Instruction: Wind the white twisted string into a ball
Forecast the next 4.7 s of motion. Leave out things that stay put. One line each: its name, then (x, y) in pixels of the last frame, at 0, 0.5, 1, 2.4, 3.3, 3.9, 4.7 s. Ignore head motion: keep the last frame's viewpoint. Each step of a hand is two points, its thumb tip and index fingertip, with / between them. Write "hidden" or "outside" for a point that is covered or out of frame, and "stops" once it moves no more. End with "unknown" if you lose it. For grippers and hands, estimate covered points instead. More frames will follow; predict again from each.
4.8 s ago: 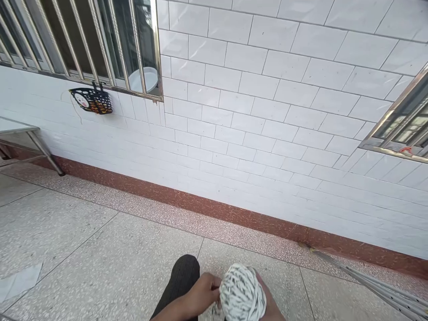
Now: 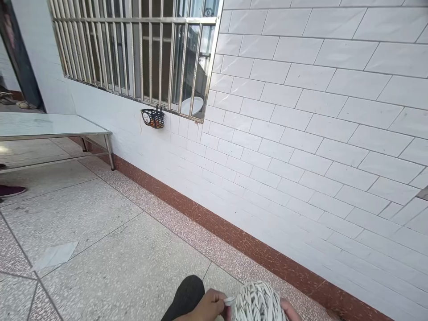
ball of white twisted string: (257, 304) outside outside (259, 312) outside (237, 320) (237, 293)

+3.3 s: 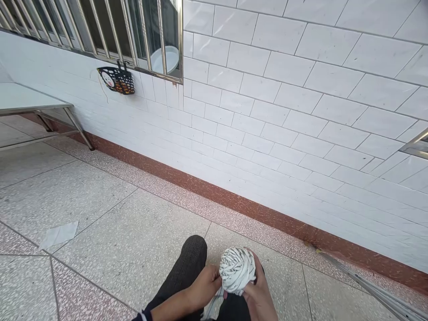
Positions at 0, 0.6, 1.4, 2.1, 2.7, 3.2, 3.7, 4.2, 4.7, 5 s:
ball of white twisted string: (237, 270) (233, 267) (234, 247) (237, 241) (226, 248) (214, 254) (205, 265) (221, 234) (232, 207) (235, 196)
left hand: (230, 280)/(228, 296) (223, 287)/(236, 269) (231, 257)/(226, 231) (222, 242)/(223, 230) (221, 242)/(226, 233) (205, 243)/(216, 239) (199, 254)/(206, 246) (217, 229)/(219, 232) (226, 211)/(224, 214) (223, 217)/(222, 220)
right hand: (238, 277)/(246, 249) (226, 276)/(247, 249) (252, 269)/(266, 243) (233, 257)/(249, 230) (237, 244)/(236, 233) (264, 237)/(262, 243) (285, 218)/(283, 228) (296, 269)/(293, 277) (268, 240)/(263, 248) (253, 226)/(248, 233)

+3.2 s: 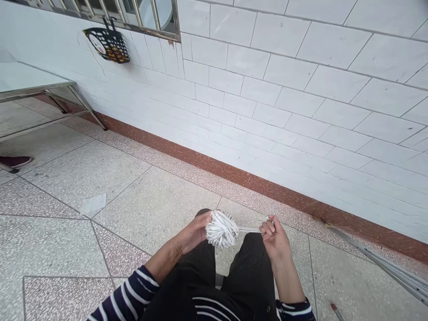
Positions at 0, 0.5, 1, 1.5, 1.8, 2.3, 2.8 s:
ball of white twisted string: (221, 229) (212, 238) (229, 209) (240, 183) (243, 173) (253, 188) (249, 192)
left hand: (212, 217)/(223, 214) (207, 227)/(214, 220) (225, 204)/(227, 207) (234, 187)/(233, 190) (232, 193)/(231, 195) (229, 216)/(230, 218) (236, 208)/(237, 215)
right hand: (273, 214)/(271, 218) (299, 196)/(295, 205) (306, 245)/(302, 252) (278, 216)/(271, 224) (261, 202)/(256, 208) (256, 200)/(251, 204) (232, 228)/(232, 219)

